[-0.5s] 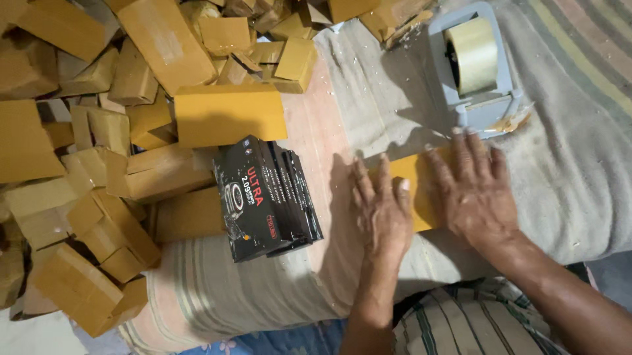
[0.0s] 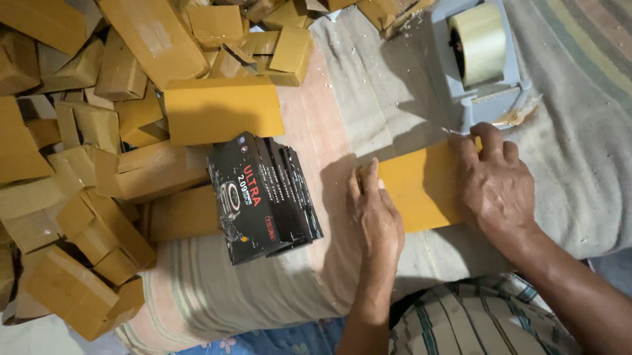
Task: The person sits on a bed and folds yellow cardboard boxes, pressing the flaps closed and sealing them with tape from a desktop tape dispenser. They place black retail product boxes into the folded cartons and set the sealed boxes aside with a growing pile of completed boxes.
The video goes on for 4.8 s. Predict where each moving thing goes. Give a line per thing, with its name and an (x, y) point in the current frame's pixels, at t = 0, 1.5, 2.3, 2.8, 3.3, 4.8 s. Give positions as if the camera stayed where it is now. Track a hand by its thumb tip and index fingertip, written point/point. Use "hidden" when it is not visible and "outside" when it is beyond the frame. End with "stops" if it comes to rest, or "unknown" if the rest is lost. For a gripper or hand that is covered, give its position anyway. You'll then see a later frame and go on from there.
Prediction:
yellow cardboard box: (433, 186) (438, 198) (430, 197) (440, 197) (444, 200) (435, 200)
left hand: (390, 182)/(372, 157) (348, 245)/(366, 200) (373, 189)/(355, 167) (368, 170)/(374, 168) (400, 164)/(396, 168) (420, 225)/(375, 175)
right hand: (455, 168)/(457, 137) (554, 182)/(505, 172) (449, 175)/(456, 138) (486, 155)/(494, 142) (422, 174)/(427, 164) (478, 189)/(501, 142)

